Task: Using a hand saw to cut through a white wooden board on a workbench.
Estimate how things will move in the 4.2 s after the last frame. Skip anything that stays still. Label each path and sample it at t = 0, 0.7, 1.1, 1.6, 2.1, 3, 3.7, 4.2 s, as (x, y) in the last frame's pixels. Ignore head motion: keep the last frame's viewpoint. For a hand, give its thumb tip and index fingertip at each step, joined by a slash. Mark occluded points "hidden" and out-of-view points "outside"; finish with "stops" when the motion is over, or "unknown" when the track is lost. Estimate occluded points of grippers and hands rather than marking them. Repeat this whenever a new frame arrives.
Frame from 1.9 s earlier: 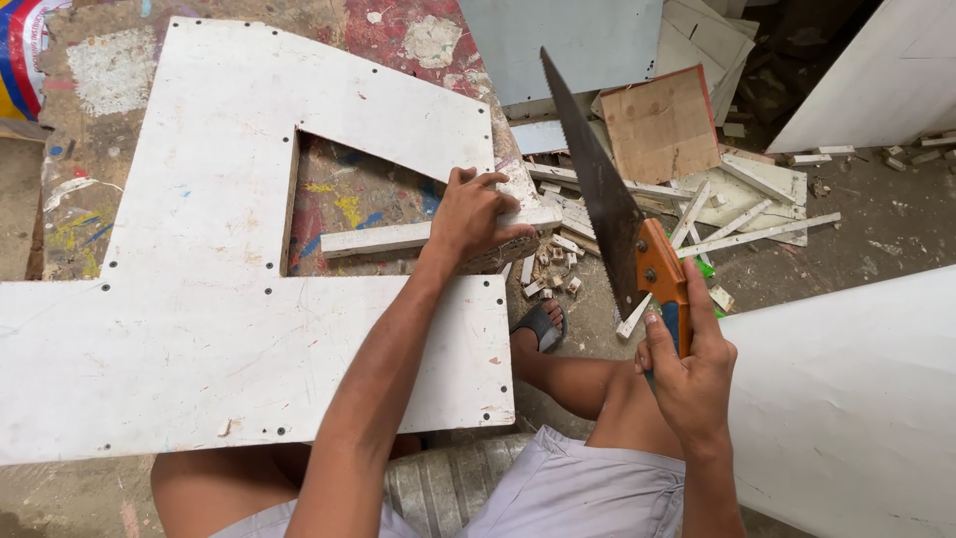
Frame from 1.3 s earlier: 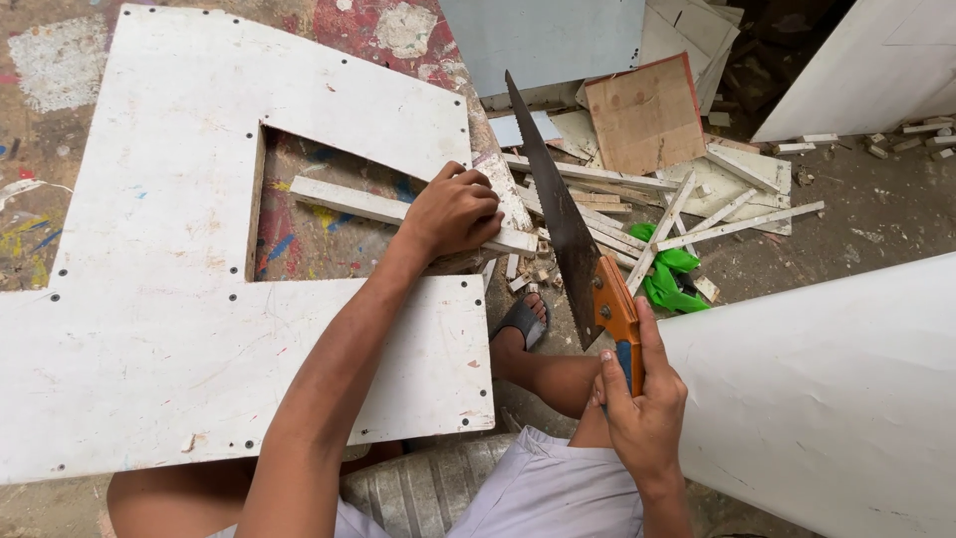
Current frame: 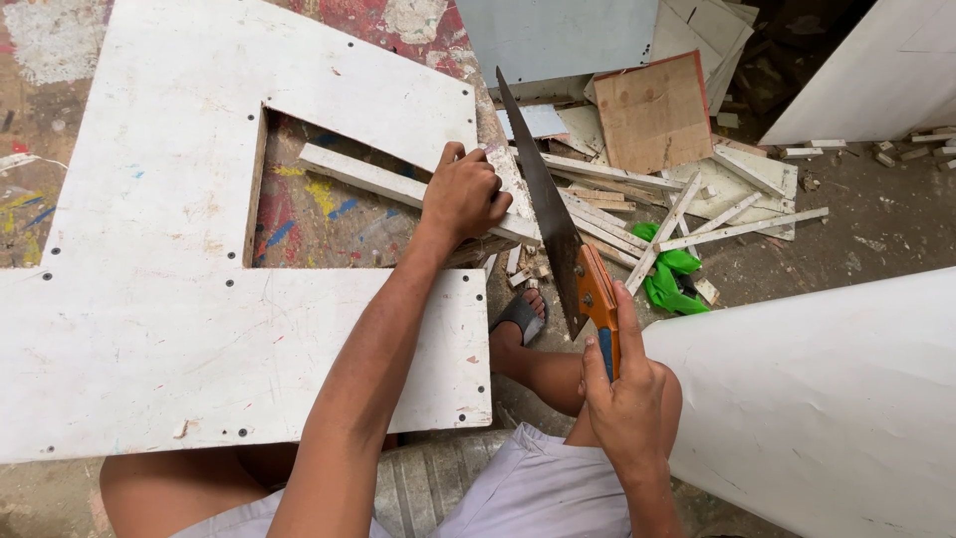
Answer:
hand saw with orange handle: (562, 239) (580, 306) (580, 288) (564, 257) (603, 343) (625, 242) (652, 269) (633, 270)
large white notched panel: (157, 257) (157, 257) (157, 257) (157, 257) (157, 257) (157, 257) (124, 229) (88, 218)
left hand: (504, 194)/(482, 212) (510, 192)/(486, 210) (510, 188)/(490, 210) (511, 189)/(491, 208) (512, 185)/(495, 205) (525, 223)/(507, 172) (346, 397)/(373, 374) (339, 409)/(334, 362)
right hand: (592, 342)/(620, 284) (614, 428)/(640, 372) (620, 412)/(644, 351) (594, 357)/(612, 295) (651, 473)/(674, 409) (647, 377)/(700, 330) (647, 381)/(693, 350) (635, 379)/(678, 347)

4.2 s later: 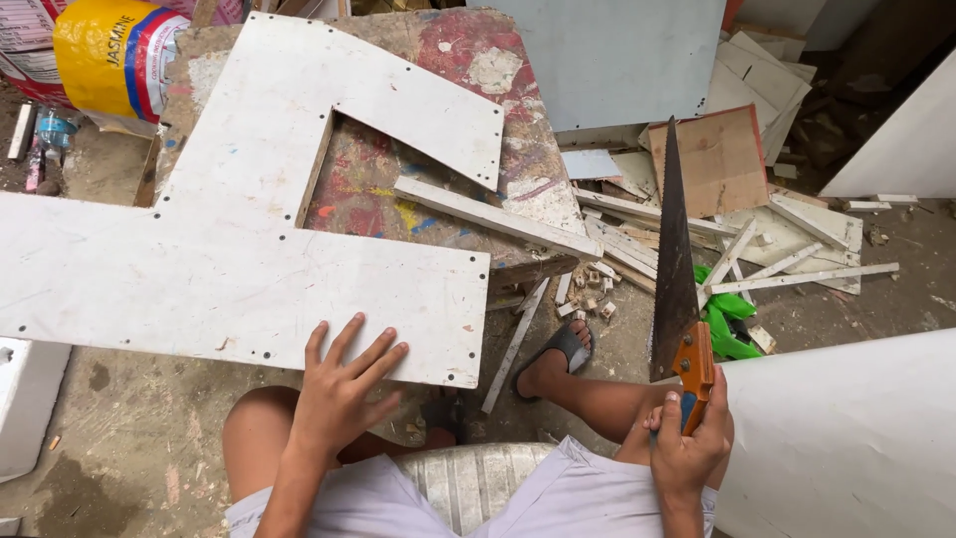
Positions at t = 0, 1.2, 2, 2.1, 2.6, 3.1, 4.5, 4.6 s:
hand saw with orange handle: (677, 291) (627, 247) (625, 238) (626, 236) (622, 232) (637, 242) (639, 260) (632, 242)
left hand: (402, 393)/(406, 347) (542, 207)/(528, 217) (546, 192)/(535, 217) (548, 191)/(536, 218) (552, 189)/(539, 218) (553, 191)/(543, 219) (563, 207)/(550, 226) (561, 204)/(551, 224)
right hand: (675, 393)/(719, 366) (657, 339)/(686, 288) (660, 326)/(676, 274) (663, 325)/(677, 273) (664, 323)/(678, 273) (680, 334)/(692, 278) (689, 347)/(696, 291) (684, 323)/(692, 267)

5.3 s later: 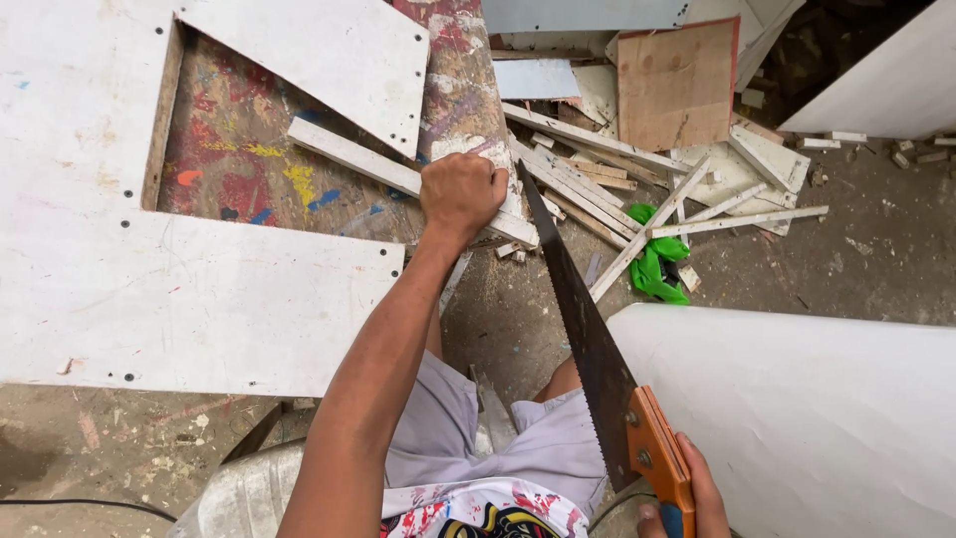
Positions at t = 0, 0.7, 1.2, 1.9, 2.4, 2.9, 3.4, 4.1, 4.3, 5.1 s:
hand saw with orange handle: (600, 366) (543, 200) (566, 272) (593, 363) (529, 196) (578, 313) (556, 254) (532, 191) (566, 300) (549, 217)
right hand: (682, 432)/(676, 433) (576, 282)/(595, 218) (597, 365)/(635, 306) (628, 504)/(671, 438) (559, 257)/(562, 190) (617, 440)/(639, 363) (579, 364)/(616, 295) (550, 271)/(565, 198) (588, 422)/(619, 359) (574, 331)/(598, 265)

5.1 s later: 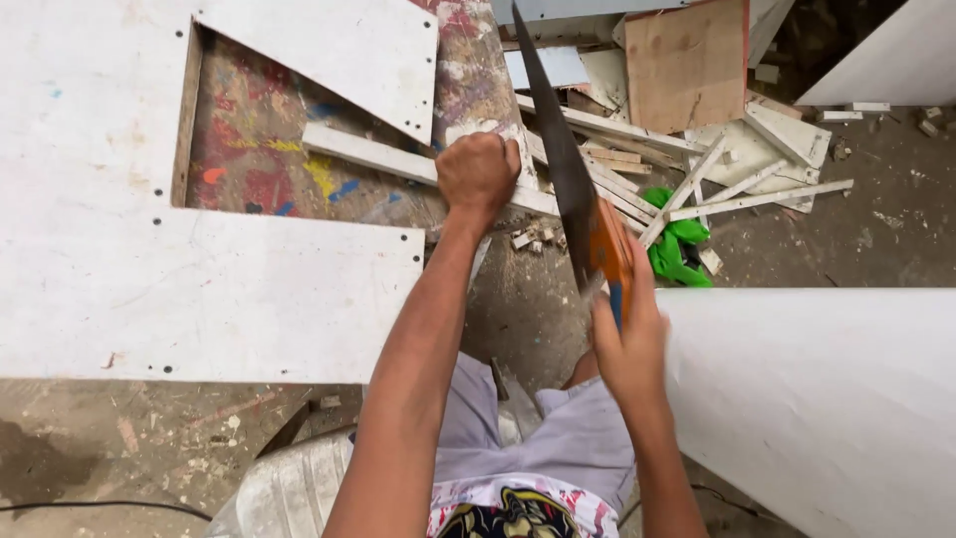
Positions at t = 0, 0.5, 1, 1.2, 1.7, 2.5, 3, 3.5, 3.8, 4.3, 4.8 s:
hand saw with orange handle: (574, 187) (557, 151) (612, 336) (615, 317) (570, 209) (568, 168) (580, 232) (607, 350) (572, 203) (576, 262) (557, 179)
left hand: (501, 142)/(498, 173) (513, 158)/(500, 172) (508, 152)/(502, 167) (515, 157)/(502, 170) (501, 142)/(499, 176) (515, 165)/(499, 169) (509, 163)/(495, 168) (513, 166)/(496, 177) (507, 168)/(489, 179) stops
right hand: (604, 300)/(625, 232) (581, 233)/(595, 165) (657, 487)/(701, 419) (643, 434)/(685, 360) (595, 323)/(620, 256) (594, 251)/(611, 198) (586, 335)/(582, 355) (624, 468)/(640, 487) (587, 297)/(595, 315) (588, 369)/(582, 390) (567, 271)/(569, 296)

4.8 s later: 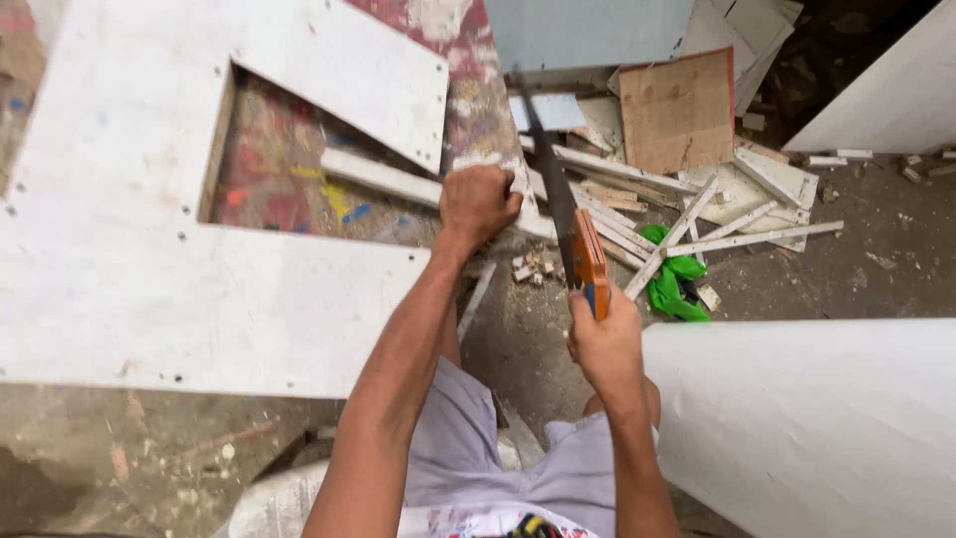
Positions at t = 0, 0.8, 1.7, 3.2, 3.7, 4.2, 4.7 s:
hand saw with orange handle: (562, 206) (588, 323) (595, 268) (585, 292) (584, 307) (593, 354) (569, 232)
left hand: (509, 197)/(498, 201) (510, 186)/(493, 202) (512, 197)/(499, 210) (528, 190)/(504, 208) (516, 184)/(501, 202) (512, 192)/(502, 205) (512, 193)/(498, 201)
right hand: (571, 293)/(574, 317) (605, 433)/(613, 457) (597, 386)/(605, 403) (591, 405)/(593, 420) (595, 414)/(595, 423) (608, 460)/(614, 443) (582, 346)/(579, 350)

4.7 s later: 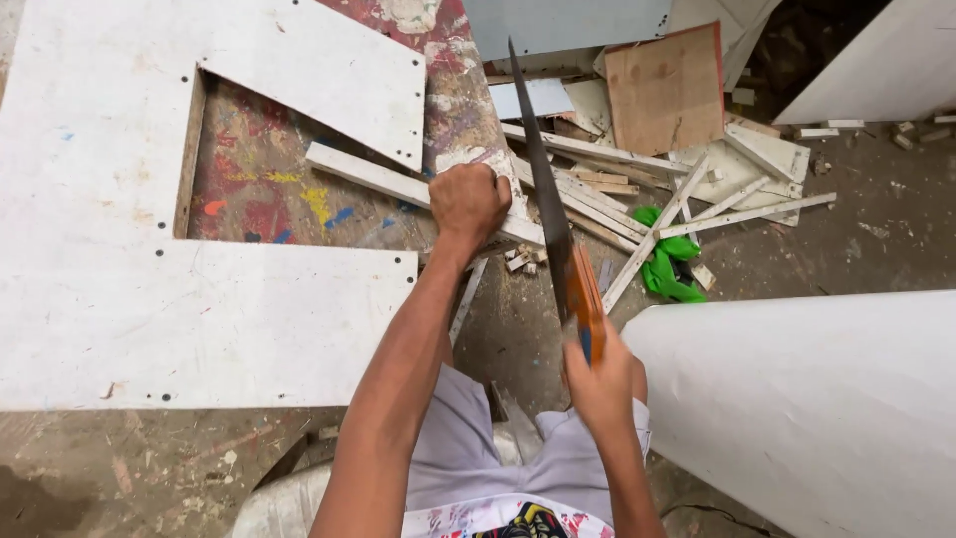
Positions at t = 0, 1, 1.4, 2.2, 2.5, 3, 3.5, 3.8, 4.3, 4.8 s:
hand saw with orange handle: (556, 227) (601, 371) (542, 181) (548, 197) (566, 263) (559, 198) (555, 232) (549, 263) (550, 261) (580, 277)
left hand: (497, 188)/(484, 197) (497, 181)/(487, 203) (496, 187)/(488, 206) (500, 193)/(492, 199) (496, 183)/(487, 192) (495, 192)/(489, 200) (499, 198)/(487, 203) (503, 211)/(490, 219) (497, 201)/(483, 214) (500, 185)/(485, 207)
right hand: (573, 342)/(571, 347) (641, 502)/(640, 453) (557, 278)/(563, 284) (557, 305)/(552, 302) (590, 381)/(587, 392) (579, 309)/(580, 320) (556, 342)/(558, 348) (535, 382)/(537, 390) (534, 371)/(529, 374) (554, 403)/(557, 409)

